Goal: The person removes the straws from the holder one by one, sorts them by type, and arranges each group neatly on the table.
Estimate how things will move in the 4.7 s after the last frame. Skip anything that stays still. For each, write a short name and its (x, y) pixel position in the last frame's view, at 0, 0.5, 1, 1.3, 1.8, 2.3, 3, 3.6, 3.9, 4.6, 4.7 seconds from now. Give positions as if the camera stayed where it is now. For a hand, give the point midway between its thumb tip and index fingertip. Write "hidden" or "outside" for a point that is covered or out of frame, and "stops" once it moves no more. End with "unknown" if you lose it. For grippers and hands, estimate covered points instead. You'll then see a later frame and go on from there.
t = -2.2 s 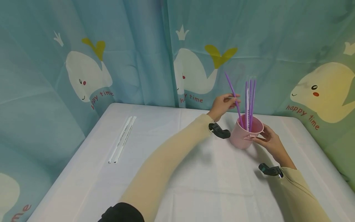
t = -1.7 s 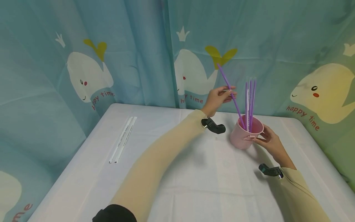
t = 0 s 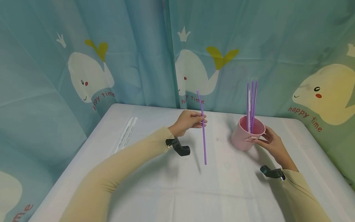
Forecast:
purple bendy straw: (204, 127) (196, 137) (195, 142) (195, 143) stops
left hand: (206, 118) (198, 128) (196, 131) (196, 132) (194, 133) (194, 134) (195, 134) (194, 132) (193, 130) (200, 103) (203, 99)

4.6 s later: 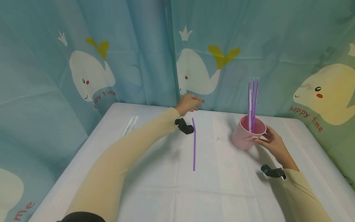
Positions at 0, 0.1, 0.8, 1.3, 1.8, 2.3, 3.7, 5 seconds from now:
purple straw in clear wrapper: hidden hidden hidden hidden (249, 106) (249, 107) (245, 102) (240, 93)
left hand: (201, 102) (204, 99) (230, 95) (242, 99) (248, 103) (250, 111) (245, 111) (242, 97)

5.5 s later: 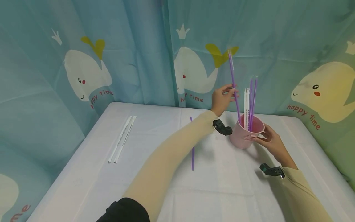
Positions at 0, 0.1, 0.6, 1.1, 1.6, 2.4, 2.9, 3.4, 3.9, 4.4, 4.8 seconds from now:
purple straw in clear wrapper: (234, 87) (232, 85) (223, 80) (214, 90) (204, 106) (191, 126) (187, 132) (186, 137) (186, 141) (186, 143) (186, 144)
left hand: (237, 87) (235, 84) (225, 78) (216, 89) (205, 102) (192, 120) (188, 127) (187, 132) (186, 136) (186, 138) (187, 139)

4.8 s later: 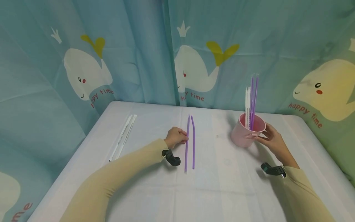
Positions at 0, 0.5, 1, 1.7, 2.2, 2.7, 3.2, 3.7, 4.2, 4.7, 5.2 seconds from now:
left hand: (187, 138) (188, 139) (188, 139) (188, 137) (187, 131) (187, 124) (192, 124) (200, 122) (212, 119) (224, 111) (234, 103)

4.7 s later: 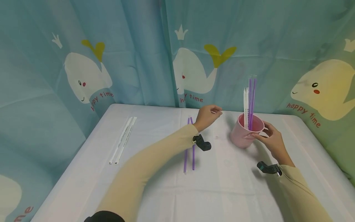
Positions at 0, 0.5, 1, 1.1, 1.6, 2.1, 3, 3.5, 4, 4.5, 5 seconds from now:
white paper-wrapped straw: (245, 109) (245, 109) (245, 109) (245, 109) (245, 109) (245, 109) (242, 106) (240, 104) (241, 101) (239, 99) (236, 95)
left hand: (223, 111) (232, 104) (240, 103) (241, 103) (245, 105) (246, 112) (244, 108) (243, 104) (244, 99) (242, 94) (238, 88)

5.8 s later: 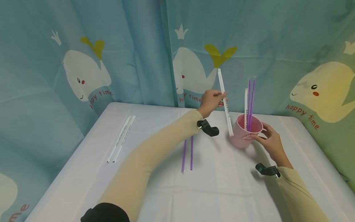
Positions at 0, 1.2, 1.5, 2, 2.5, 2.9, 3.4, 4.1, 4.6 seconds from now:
white paper-wrapped straw: (225, 102) (199, 121) (194, 122) (185, 123) (175, 124) (166, 122) (154, 120) (139, 121) (134, 126)
left hand: (227, 95) (200, 114) (195, 115) (187, 116) (177, 117) (169, 115) (156, 114) (140, 115) (133, 120)

